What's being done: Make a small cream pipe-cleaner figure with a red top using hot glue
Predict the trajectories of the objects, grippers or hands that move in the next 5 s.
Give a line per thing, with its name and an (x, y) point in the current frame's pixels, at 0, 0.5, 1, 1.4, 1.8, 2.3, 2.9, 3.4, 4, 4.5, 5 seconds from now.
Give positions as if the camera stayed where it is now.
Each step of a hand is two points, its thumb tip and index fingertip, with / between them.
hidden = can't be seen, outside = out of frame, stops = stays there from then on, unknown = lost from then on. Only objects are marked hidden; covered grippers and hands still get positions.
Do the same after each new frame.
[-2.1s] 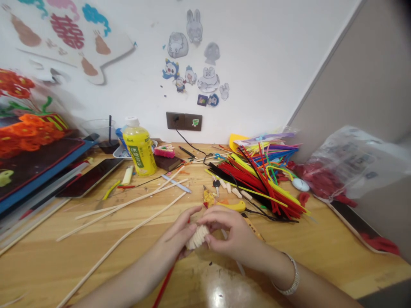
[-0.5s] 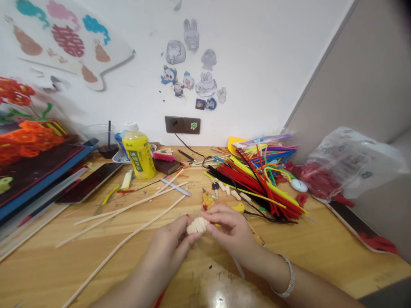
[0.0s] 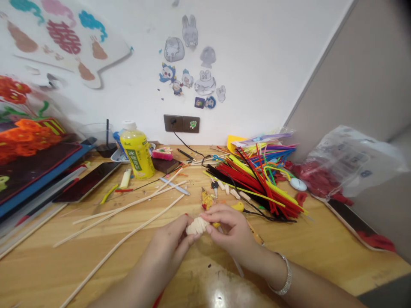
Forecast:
cream coiled pipe-cleaner figure: (196, 226) (196, 228) (197, 224) (200, 225) (198, 224) (199, 226) (192, 226) (188, 223) (184, 223) (176, 211) (184, 206)
left hand: (198, 232)/(198, 237) (198, 232)/(197, 237) (196, 231)/(199, 230) (198, 232)/(203, 229) (198, 231)/(204, 228) (207, 231)/(204, 229) (196, 214)/(198, 218) (194, 211)/(192, 216) (193, 209)/(192, 208) (184, 205)/(184, 201) (181, 198)/(180, 192)
right hand: (207, 228)/(200, 220) (207, 228)/(200, 221) (208, 225)/(198, 215) (225, 203)/(214, 213) (206, 235)/(199, 218) (208, 238)/(203, 222) (229, 208)/(221, 212) (249, 184)/(245, 185) (253, 179)/(249, 179) (253, 177)/(249, 179) (242, 181)/(236, 182)

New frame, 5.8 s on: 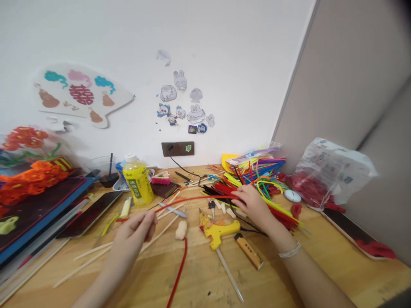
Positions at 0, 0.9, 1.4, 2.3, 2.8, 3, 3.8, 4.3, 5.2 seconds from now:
cream coiled pipe-cleaner figure: (182, 229) (182, 227) (180, 231) (177, 233) (175, 235) (175, 235) (175, 235) (173, 235) (175, 232)
red pipe cleaner: (179, 272) (179, 272) (179, 272) (179, 272) (182, 274) (192, 252) (184, 290) (122, 252) (147, 239)
red pipe cleaner: (196, 198) (204, 226) (205, 224) (240, 179) hidden hidden hidden hidden hidden
left hand: (161, 214)/(157, 231) (181, 229)/(185, 217) (183, 232)/(189, 228) (182, 235)/(183, 230) (177, 238)/(183, 233) (177, 237)/(183, 233) (177, 236)/(183, 231) (179, 235)/(182, 234) (185, 247)/(189, 237)
right hand: (233, 200)/(230, 197) (216, 221)/(218, 226) (217, 221)/(217, 225) (244, 190)/(246, 185) (183, 293)/(187, 289) (188, 301)/(195, 294) (191, 276)/(196, 275) (205, 235)/(205, 239) (200, 239)/(195, 238)

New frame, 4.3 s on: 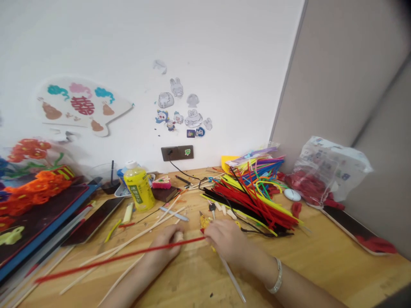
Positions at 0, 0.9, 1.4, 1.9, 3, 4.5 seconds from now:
red pipe cleaner: (125, 256) (150, 242) (192, 242) (195, 245) (128, 290) (126, 290)
left hand: (181, 238)/(184, 237) (186, 250)/(190, 239) (184, 242)/(187, 249) (192, 250)/(197, 245) (197, 253)/(197, 272) (192, 257)/(195, 265)
right hand: (205, 236)/(206, 241) (200, 240)/(196, 240) (203, 250)/(203, 247) (205, 234)/(209, 237) (198, 258)/(203, 265) (198, 253)/(203, 256)

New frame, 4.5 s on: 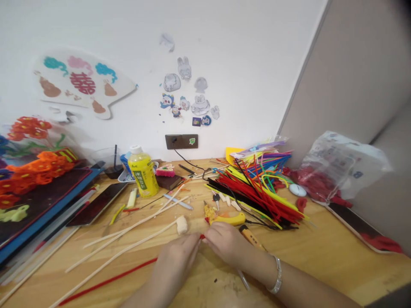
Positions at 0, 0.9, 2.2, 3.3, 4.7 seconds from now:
red pipe cleaner: (132, 270) (134, 261) (143, 283) (206, 234) (139, 263)
left hand: (196, 244)/(199, 251) (198, 246)/(205, 238) (190, 251)/(204, 237) (200, 253)/(208, 229) (199, 257)/(206, 241)
right hand: (203, 240)/(207, 243) (208, 245)/(214, 255) (209, 231)/(211, 243) (208, 230)/(210, 243) (212, 230)/(216, 249)

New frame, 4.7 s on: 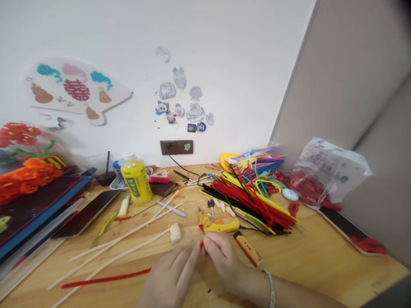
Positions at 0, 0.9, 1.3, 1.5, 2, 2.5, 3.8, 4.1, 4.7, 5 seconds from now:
red pipe cleaner: (128, 275) (135, 267) (132, 264) (129, 262) (140, 289) (206, 244) (202, 240) (201, 238) (140, 278) (201, 242)
left hand: (192, 266)/(200, 249) (190, 264)/(203, 241) (188, 258)/(202, 234) (191, 262)/(199, 245) (192, 269)/(204, 245) (191, 270)/(205, 245) (191, 263)/(202, 239) (194, 263)/(205, 235) (186, 258)/(207, 240) (183, 255)/(204, 234)
right hand: (205, 237)/(210, 257) (203, 236)/(212, 254) (203, 235)/(204, 253) (199, 260)/(205, 264) (203, 239)/(207, 259) (206, 235)/(213, 253) (202, 235)/(208, 248) (202, 234)/(207, 249) (205, 257)/(215, 261) (202, 241)/(208, 247)

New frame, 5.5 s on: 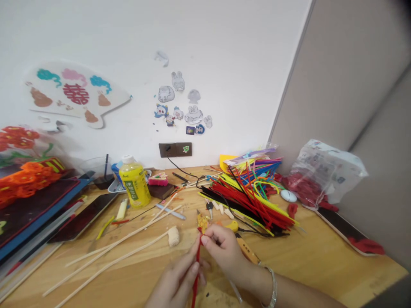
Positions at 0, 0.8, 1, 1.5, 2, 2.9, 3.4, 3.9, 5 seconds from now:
cream coiled pipe-cleaner figure: (173, 236) (173, 236) (173, 236) (173, 236) (173, 236) (174, 236) (193, 242) (194, 241) (181, 247)
red pipe cleaner: (198, 261) (199, 254) (199, 259) (199, 248) (206, 272) (203, 223) (199, 230) (198, 232) (201, 233)
left hand: (197, 264)/(208, 239) (194, 255)/(199, 266) (196, 259)/(201, 271) (192, 264)/(209, 246) (204, 282)/(200, 239) (178, 236)/(178, 230) (192, 248)/(195, 234) (197, 249)/(196, 237) (195, 248)/(196, 241)
right hand: (202, 237)/(207, 248) (198, 262)/(205, 263) (197, 264)/(213, 272) (199, 242)/(210, 259) (200, 245)/(204, 265) (206, 227)/(199, 213) (204, 234)/(192, 221) (208, 242)/(193, 223) (198, 239)/(193, 225)

